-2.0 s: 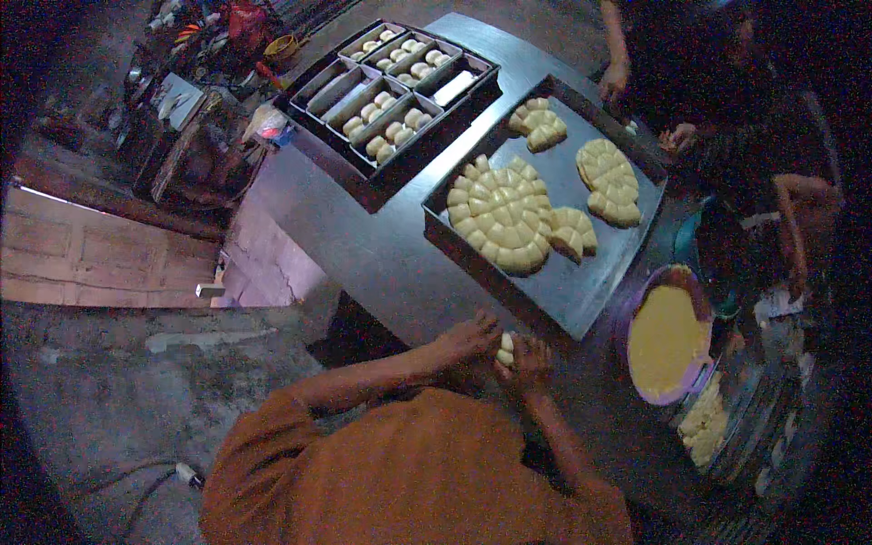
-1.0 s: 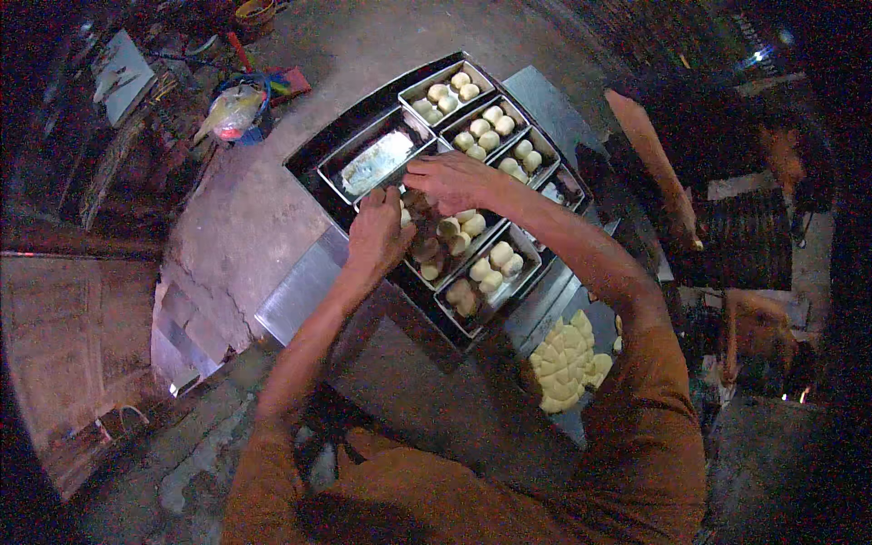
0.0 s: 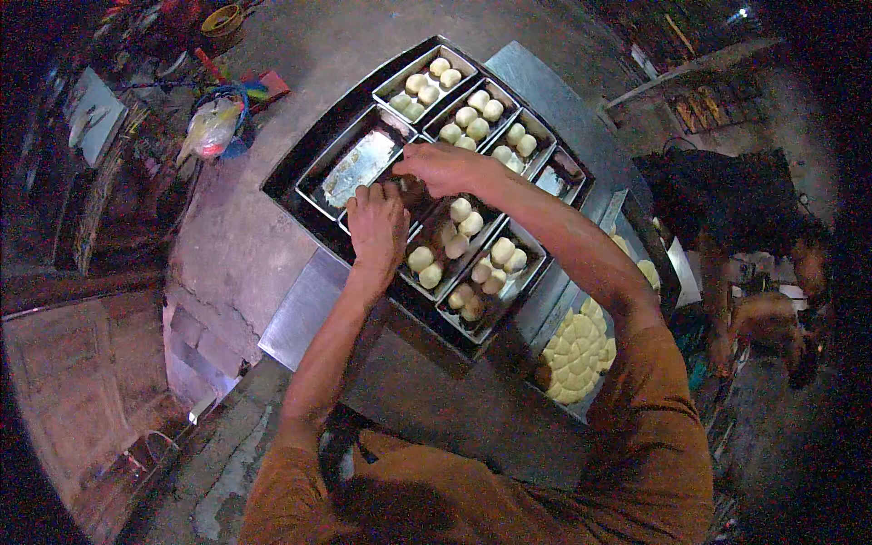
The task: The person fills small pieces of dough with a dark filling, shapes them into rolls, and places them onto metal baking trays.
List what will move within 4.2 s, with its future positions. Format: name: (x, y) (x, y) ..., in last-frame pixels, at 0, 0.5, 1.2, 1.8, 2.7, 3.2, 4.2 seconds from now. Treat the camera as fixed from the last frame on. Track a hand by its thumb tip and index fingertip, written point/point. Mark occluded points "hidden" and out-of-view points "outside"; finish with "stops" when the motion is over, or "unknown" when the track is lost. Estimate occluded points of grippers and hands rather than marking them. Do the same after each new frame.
dough piece with yellow filling: hidden hidden hidden (576, 388) (645, 436) (633, 430) (603, 457)
left hand: (402, 215)/(390, 186) (396, 218)/(384, 189) (477, 409)/(478, 405) (582, 425)/(586, 417) (567, 445)/(564, 438) (567, 452)/(563, 449) (600, 453)/(600, 455)
right hand: (433, 186)/(398, 173) (413, 185)/(387, 165) (570, 319)/(574, 310) (577, 392)/(584, 377) (645, 444)/(645, 438) (634, 437)/(633, 431) (608, 462)/(617, 444)

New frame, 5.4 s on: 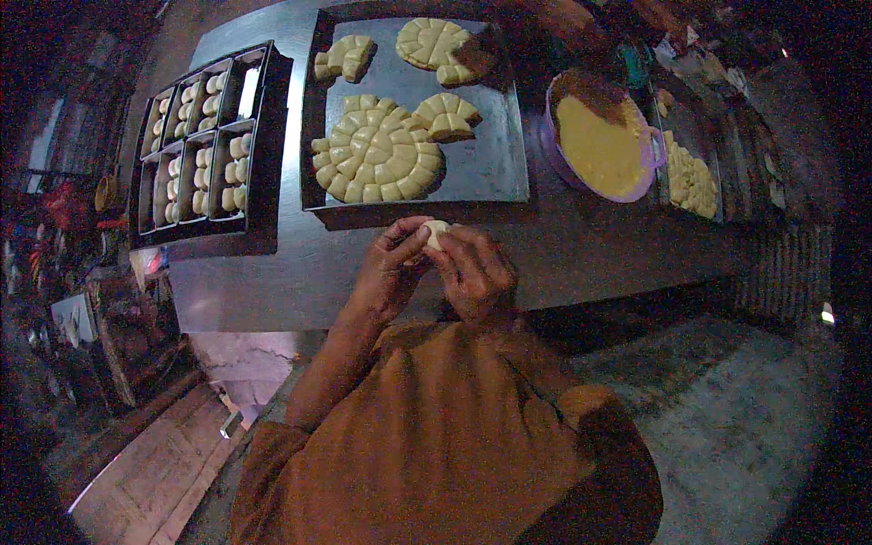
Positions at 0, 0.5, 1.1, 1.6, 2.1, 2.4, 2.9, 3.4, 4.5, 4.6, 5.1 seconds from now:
dough piece with yellow filling: (436, 233) (432, 229) (432, 245) (433, 264) (408, 258) (414, 259) stops
dough piece with dark filling: hidden hidden hidden hidden hidden hidden hidden (356, 168) (577, 75) (569, 75) (587, 75)
left hand: (422, 230)/(427, 224) (427, 228)/(430, 215) (422, 247)/(427, 239) (424, 257)/(422, 255) (393, 261)/(377, 215) (331, 235)/(329, 227) (317, 253)/(317, 247) (360, 195)/(340, 178) (352, 252)/(353, 249) (364, 248)/(365, 247) (388, 232)/(389, 231)
right hand: (439, 251)/(444, 228) (445, 246)/(448, 227) (435, 245)/(435, 220) (439, 254)/(439, 260) (422, 265)/(420, 247) (418, 269)/(411, 255) (325, 141)/(325, 134) (365, 171)/(358, 156) (576, 70)/(559, 62) (574, 73)/(557, 68) (589, 74)/(573, 70)

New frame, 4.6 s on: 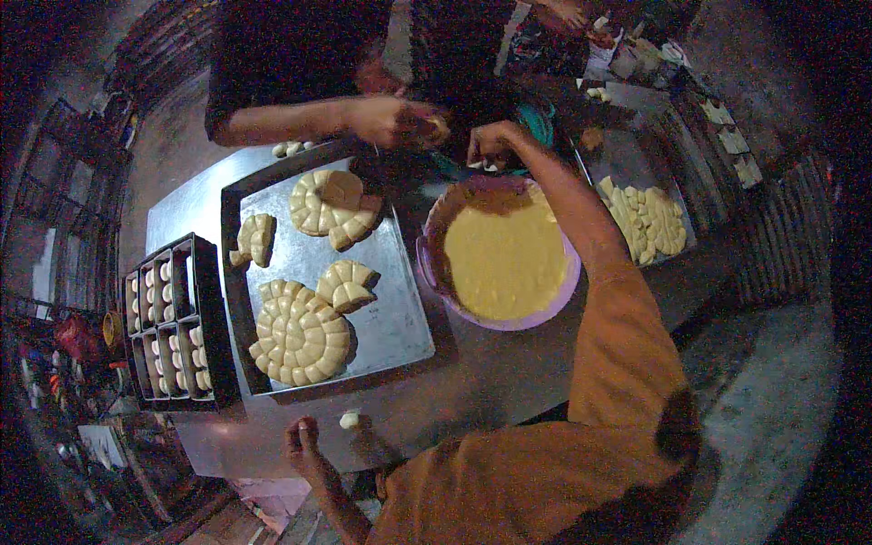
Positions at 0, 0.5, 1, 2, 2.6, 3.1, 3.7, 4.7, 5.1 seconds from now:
dough piece with dark filling: (484, 165) (499, 160) (416, 273) (304, 435) (300, 430) (306, 423) (314, 432) (326, 434) (352, 438)
left hand: (303, 424)/(306, 420) (311, 415)/(315, 412) (383, 365)/(398, 358) (304, 437)/(302, 418) (288, 420)/(301, 407) (303, 428)/(304, 405) (310, 433)/(319, 417) (323, 434)/(293, 395) (307, 426)/(290, 404)
right hand: (488, 161)/(470, 161) (500, 158)/(483, 160) (433, 286)/(411, 232) (322, 431)/(303, 426) (313, 442)/(285, 435) (322, 417)/(321, 407) (325, 429)/(311, 424) (340, 423)/(336, 405) (358, 440)/(353, 429)

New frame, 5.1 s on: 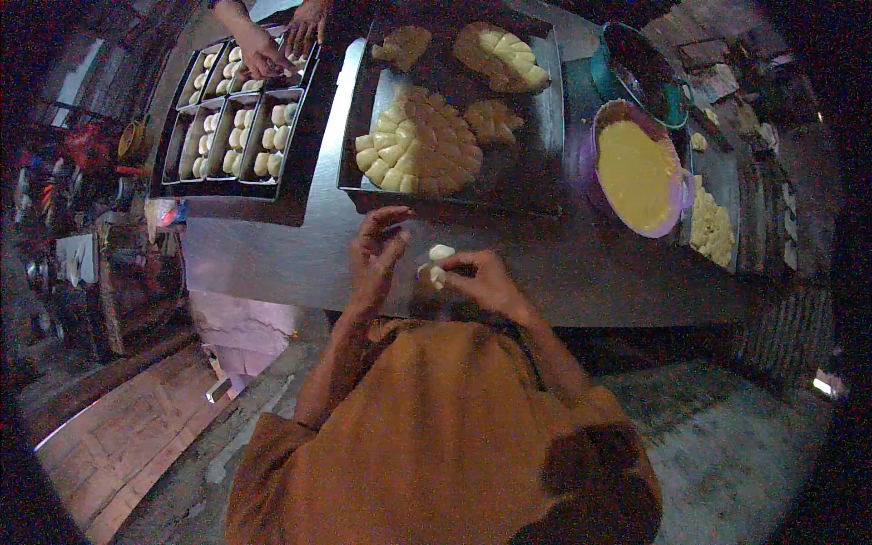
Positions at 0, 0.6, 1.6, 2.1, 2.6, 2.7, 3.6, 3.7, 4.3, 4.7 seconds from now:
dough piece with yellow filling: hidden hidden (434, 185) (569, 252) (516, 230) (523, 226) (666, 222) (661, 204) (645, 228) (583, 223)
dough piece with dark filling: hidden hidden (405, 181) (489, 172) stops
left hand: (409, 238)/(397, 207) (357, 148)/(360, 129) (397, 171)/(400, 169) (514, 187)/(507, 191) (509, 195)/(535, 192) (512, 195)/(530, 192) (548, 253)/(550, 245) (519, 240)/(520, 236) (514, 246)/(512, 244) (564, 232)/(572, 232)
right hand: (444, 279)/(440, 266) (442, 279)/(441, 268) (448, 185)/(437, 168) (581, 252)/(572, 233) (511, 242)/(521, 216) (514, 237)/(527, 212) (667, 233)/(667, 212) (668, 219)/(662, 204) (650, 232)/(641, 225) (597, 244)/(581, 196)

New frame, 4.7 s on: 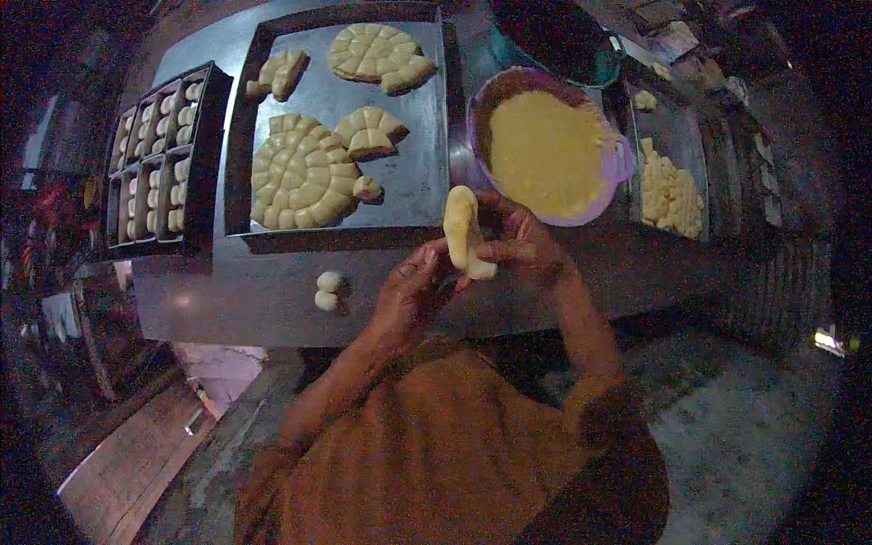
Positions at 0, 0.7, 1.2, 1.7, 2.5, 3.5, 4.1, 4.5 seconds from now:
dough piece with yellow filling: (463, 234) (344, 239) (339, 277) (325, 272) (322, 247) (325, 263) (329, 287) (359, 287)
left hand: (437, 249)/(460, 244) (340, 239)/(334, 229) (335, 283)/(338, 267) (319, 252)/(340, 252) (322, 246)/(325, 221) (325, 267)/(331, 258) (320, 289)/(317, 235) (261, 262)/(258, 235)
right hand: (481, 258)/(460, 200) (379, 271)/(371, 237) (368, 271)/(347, 247) (356, 275)/(334, 262) (352, 258)/(347, 237) (337, 267)/(336, 256) (360, 290)/(357, 274) (372, 298)/(363, 288)

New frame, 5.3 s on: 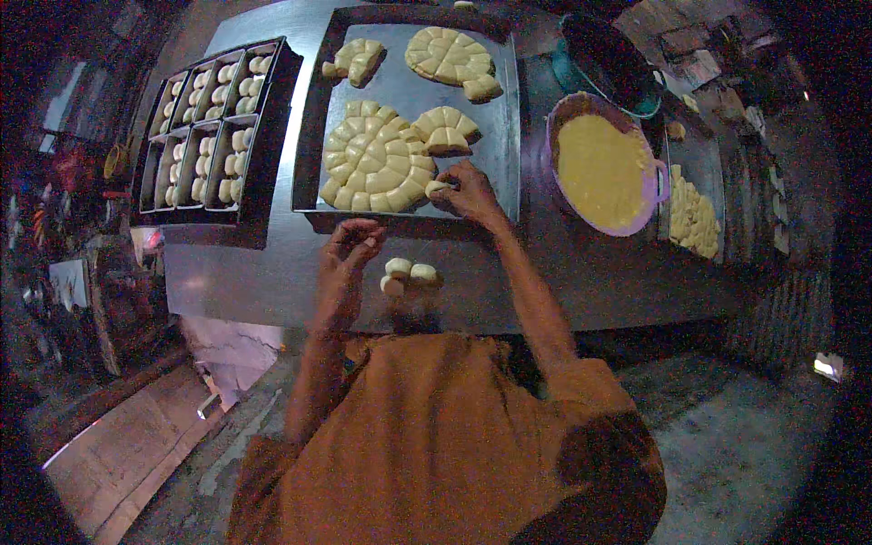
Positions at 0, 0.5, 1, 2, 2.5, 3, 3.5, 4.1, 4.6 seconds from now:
dough piece with dark filling: (439, 191) (541, 129) (630, 84) (606, 87) (529, 183) (443, 218) (430, 261) (413, 229) (416, 230)
left hand: (372, 239)/(371, 225) (544, 243)/(542, 221) (470, 242)/(468, 234) (411, 241)/(413, 237) (473, 196)/(496, 193) (405, 197)/(426, 198) (428, 254)/(432, 241) (403, 221)/(411, 212) (425, 231)/(426, 211)
right hand: (439, 189)/(444, 177) (479, 237)/(470, 221) (615, 93)/(610, 85) (601, 89)/(585, 80) (529, 193)/(514, 145) (475, 231)/(477, 201) (452, 245)/(448, 232) (427, 249)/(421, 229) (443, 235)/(447, 223)

